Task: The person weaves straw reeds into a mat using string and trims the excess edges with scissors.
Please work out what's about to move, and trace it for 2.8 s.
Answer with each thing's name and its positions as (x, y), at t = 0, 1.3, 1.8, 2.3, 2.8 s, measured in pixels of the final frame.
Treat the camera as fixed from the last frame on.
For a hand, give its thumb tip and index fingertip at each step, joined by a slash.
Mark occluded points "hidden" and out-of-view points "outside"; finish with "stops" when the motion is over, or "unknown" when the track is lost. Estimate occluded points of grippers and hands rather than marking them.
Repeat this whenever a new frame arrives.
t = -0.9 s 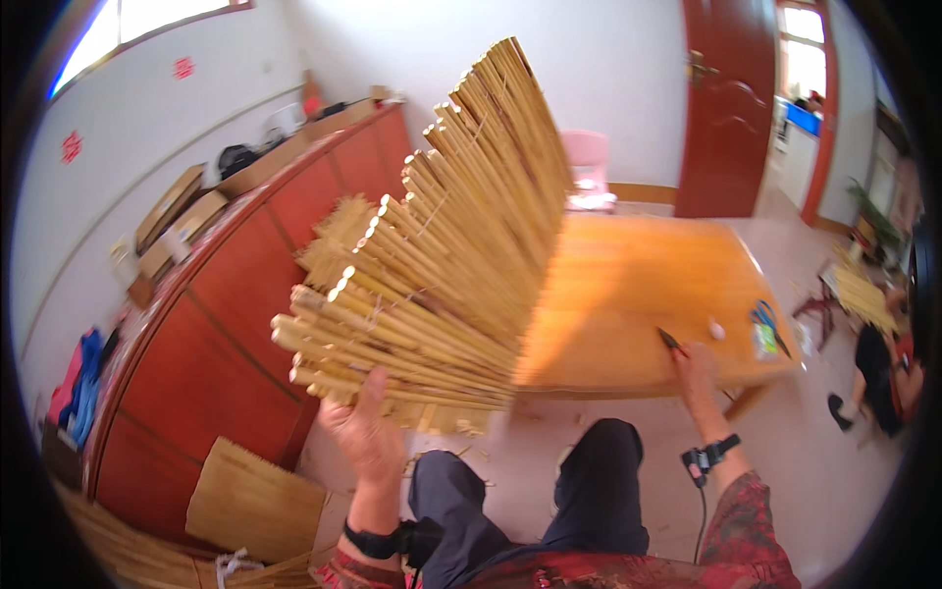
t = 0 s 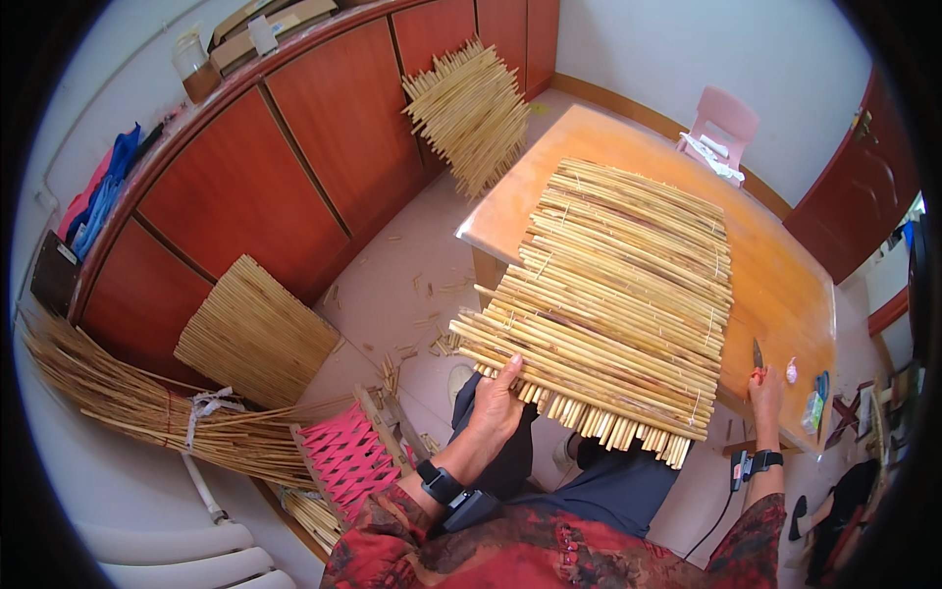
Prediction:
woven straw reed mat: (618, 287) (591, 298) (591, 298) (591, 298) (608, 300)
red-handled scissors: (758, 365) (516, 420) (498, 388) (493, 387) (502, 396)
left hand: (518, 357)/(520, 347) (521, 431)/(532, 435) (503, 402)/(522, 406) (461, 379)/(469, 404) (475, 334)/(479, 351)
right hand: (755, 375)/(764, 369) (533, 418)/(529, 402) (505, 416)/(511, 380) (499, 416)/(506, 377) (506, 421)/(519, 392)

